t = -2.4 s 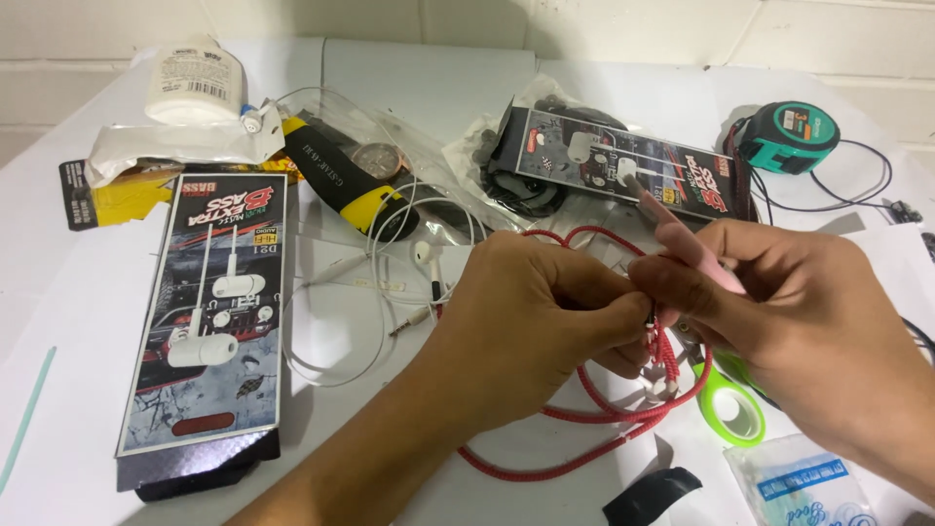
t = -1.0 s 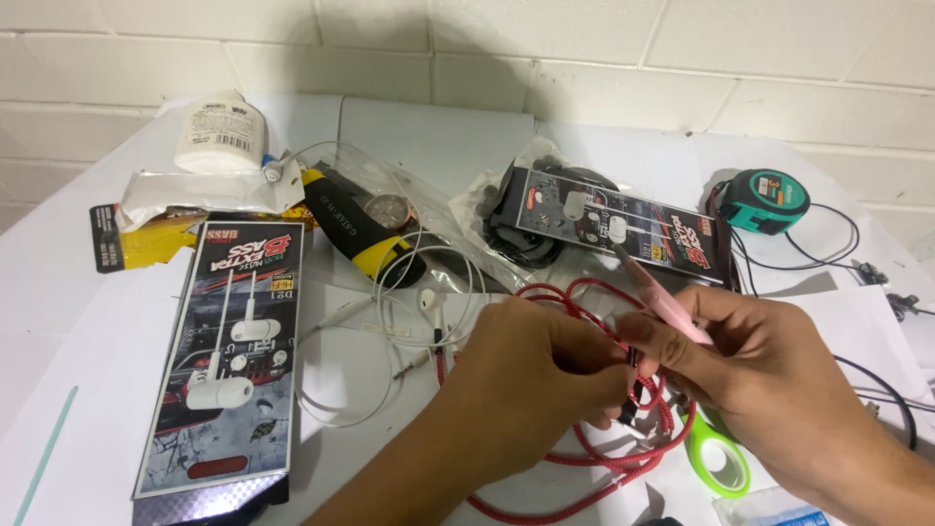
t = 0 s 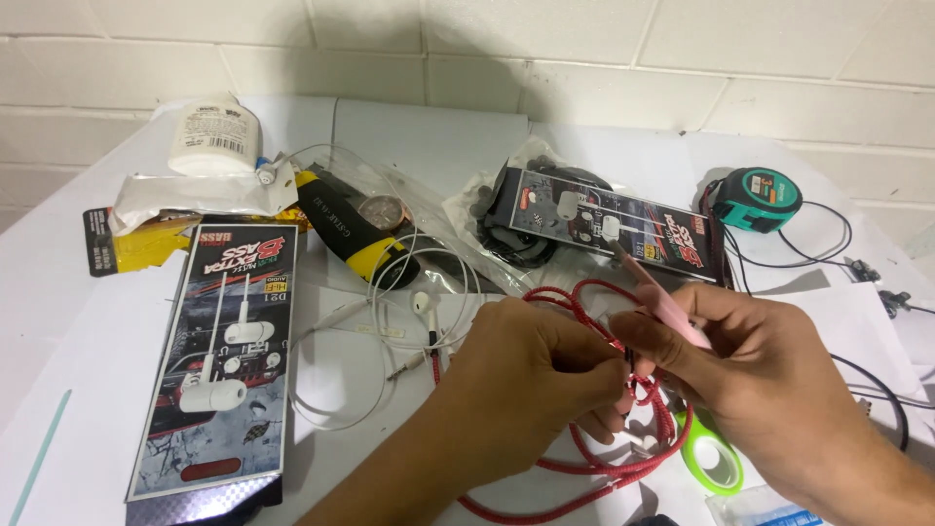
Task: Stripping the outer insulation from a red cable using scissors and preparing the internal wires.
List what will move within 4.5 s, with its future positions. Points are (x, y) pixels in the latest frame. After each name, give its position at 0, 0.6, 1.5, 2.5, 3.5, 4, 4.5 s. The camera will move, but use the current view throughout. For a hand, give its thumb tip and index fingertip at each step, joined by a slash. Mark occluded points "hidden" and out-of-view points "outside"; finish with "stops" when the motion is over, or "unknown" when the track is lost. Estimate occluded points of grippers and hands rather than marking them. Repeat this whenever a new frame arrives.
pink utility knife: (662, 302) (674, 302) (681, 297) (666, 308) (663, 307) (658, 305) (664, 300)
left hand: (621, 373)/(628, 405) (624, 362)/(638, 387) (638, 353)/(640, 392) (615, 374)/(635, 405) (621, 371)/(634, 384) (612, 379)/(616, 407) (618, 363)/(621, 390)
right hand: (624, 329)/(629, 365) (630, 315)/(640, 359) (642, 311)/(652, 351) (618, 321)/(638, 380) (624, 319)/(661, 380) (623, 311)/(651, 377) (621, 312)/(632, 355)

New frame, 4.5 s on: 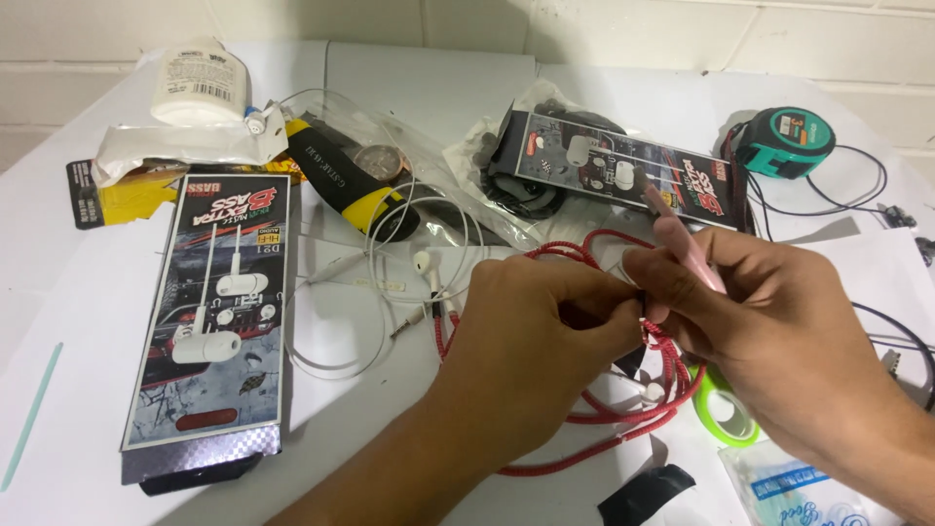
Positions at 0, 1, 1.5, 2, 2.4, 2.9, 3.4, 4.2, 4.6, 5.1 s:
pink utility knife: (682, 244) (680, 234) (678, 238) (679, 233) (672, 238) (667, 247) (675, 241) (680, 222) (685, 218) (679, 226)
left hand: (630, 311)/(632, 339) (637, 315)/(638, 330) (623, 314)/(623, 361) (645, 310)/(646, 309) (639, 300)/(649, 306) (615, 310)/(628, 349) (635, 312)/(641, 339) (636, 294)/(655, 296) (645, 308)/(660, 298) (636, 307)/(650, 322)
right hand: (634, 258)/(645, 304) (644, 256)/(634, 291) (639, 259)/(676, 319) (645, 251)/(680, 304) (641, 253)/(675, 315) (629, 269)/(676, 332) (634, 258)/(681, 326) (650, 242)/(678, 303) (653, 233)/(711, 299) (646, 243)/(688, 321)

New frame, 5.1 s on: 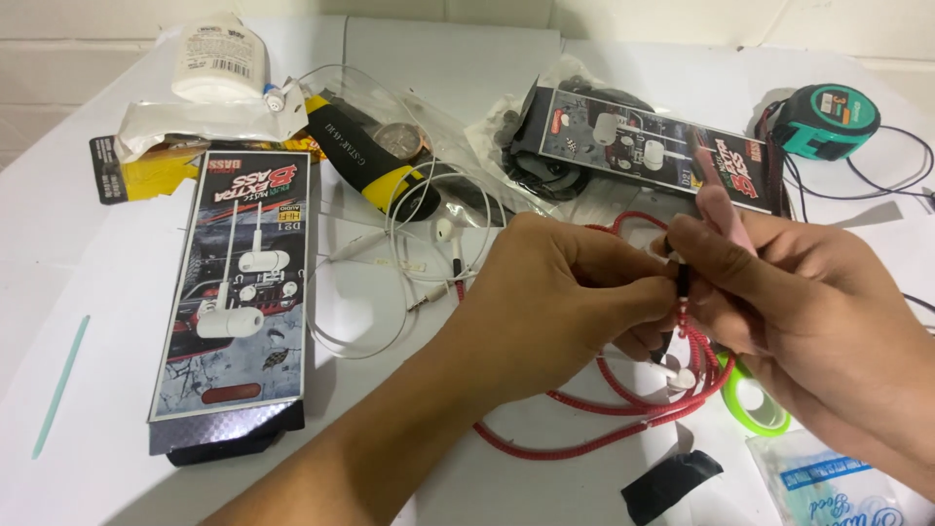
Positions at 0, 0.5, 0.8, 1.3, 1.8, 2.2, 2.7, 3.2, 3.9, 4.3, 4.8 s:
pink utility knife: (720, 206) (725, 187) (720, 196) (713, 189) (713, 193) (706, 211) (703, 224) (714, 234) (721, 226) stops
left hand: (674, 289)/(688, 305) (700, 275)/(703, 285) (691, 286)/(689, 288) (687, 260)/(696, 279) (660, 264)/(678, 253) (664, 284)/(657, 312) (659, 298)/(622, 337) (673, 316)/(623, 341) (667, 279)/(652, 321) (659, 277)/(628, 327) (662, 284)/(633, 331)
right hand: (683, 224)/(726, 305) (696, 212)/(725, 287) (689, 221)/(720, 285) (700, 217)/(692, 245) (691, 218)/(717, 293) (672, 234)/(704, 290) (654, 249)/(714, 318) (669, 233)/(685, 325) (671, 238)/(709, 312) stops

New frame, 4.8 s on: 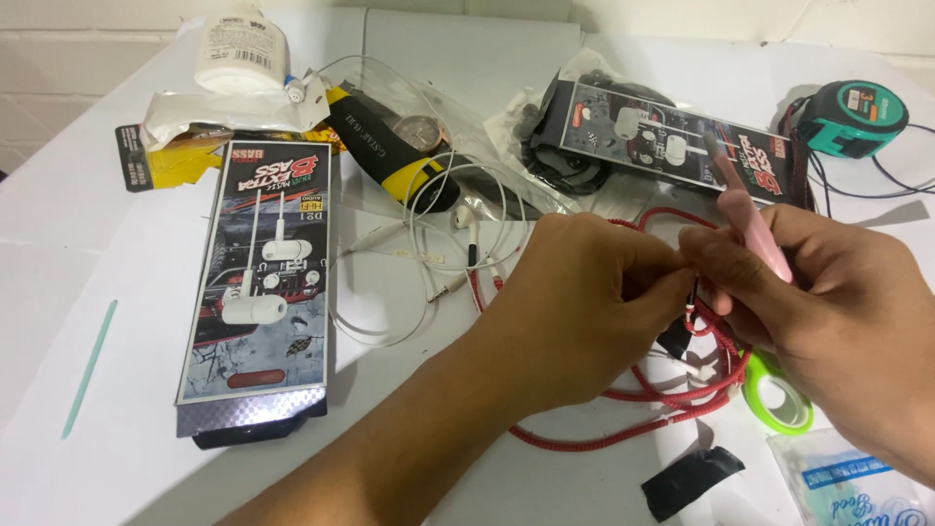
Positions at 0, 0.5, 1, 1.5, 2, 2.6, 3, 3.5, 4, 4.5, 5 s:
pink utility knife: (748, 218) (765, 204) (760, 211) (765, 200) (758, 203) (754, 209) (768, 193) (760, 201) (760, 196) (760, 200) (753, 209)
left hand: (684, 278)/(654, 325) (706, 265)/(714, 302) (694, 271)/(703, 319) (711, 264)/(725, 293) (699, 271)/(710, 295) (681, 272)/(714, 299) (711, 267)/(729, 267) (682, 275)/(721, 301) (701, 268)/(721, 273) (700, 271)/(720, 276) (687, 275)/(711, 296)
right hand: (694, 234)/(736, 309) (707, 217)/(730, 293) (702, 222)/(733, 306) (707, 213)/(733, 295) (699, 223)/(724, 294) (693, 223)/(724, 299) (702, 214)/(730, 288) (700, 218)/(722, 286) (699, 210)/(732, 290) (701, 216)/(726, 290) (699, 228)/(730, 301)

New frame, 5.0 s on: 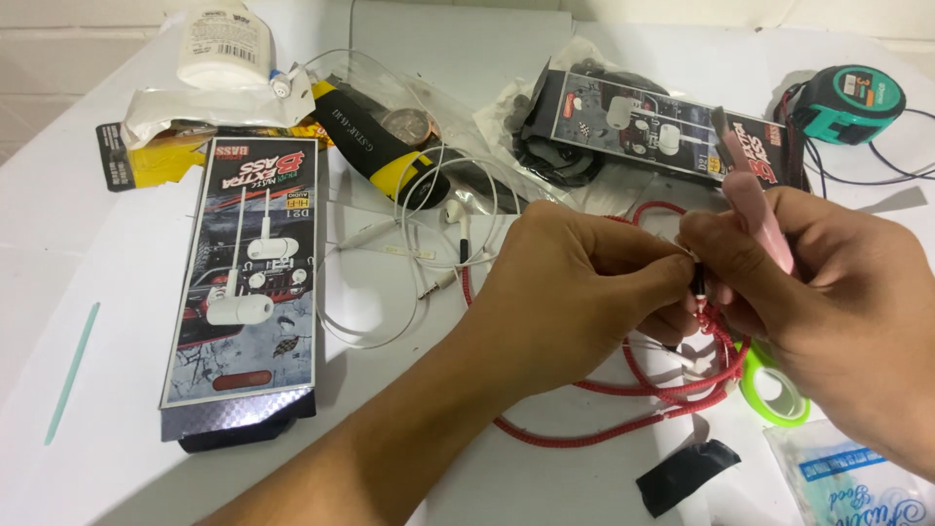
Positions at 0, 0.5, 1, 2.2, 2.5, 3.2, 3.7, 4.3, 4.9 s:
pink utility knife: (751, 199) (754, 196) (755, 197) (782, 179) (784, 177) (769, 182) (758, 195) (773, 184) (776, 183)
left hand: (685, 268)/(709, 289) (692, 265)/(713, 272) (693, 265)/(709, 275) (704, 259)/(723, 253) (705, 255)/(726, 245) (696, 266)/(696, 323) (693, 274)/(687, 335) (698, 267)/(721, 302) (703, 260)/(724, 291)
right hand: (697, 219)/(728, 293) (698, 216)/(725, 288) (706, 210)/(727, 286) (730, 202)/(707, 247) (725, 194)/(730, 260) (721, 196)/(722, 264) (704, 204)/(701, 263) (707, 203)/(726, 254) (707, 205)/(726, 250)

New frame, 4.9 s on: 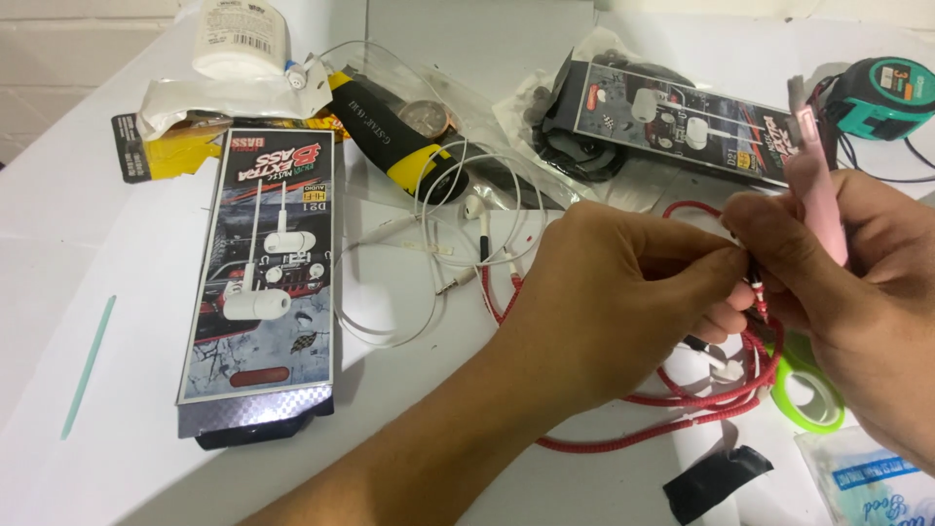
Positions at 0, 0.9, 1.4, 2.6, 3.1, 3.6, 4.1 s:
pink utility knife: (815, 178) (820, 182) (821, 168) (786, 170) (782, 159) (750, 185) (760, 183)
left hand: (738, 258)/(760, 291) (739, 261)/(764, 282) (746, 250)/(757, 255) (741, 280)/(741, 310) (764, 271)/(773, 271) (729, 282)/(773, 252) (719, 278)/(683, 301)
right hand: (739, 200)/(758, 248) (743, 201)/(762, 247) (754, 190)/(761, 249) (730, 222)/(722, 255) (757, 207)/(766, 277) (736, 218)/(695, 258) (721, 222)/(702, 265)

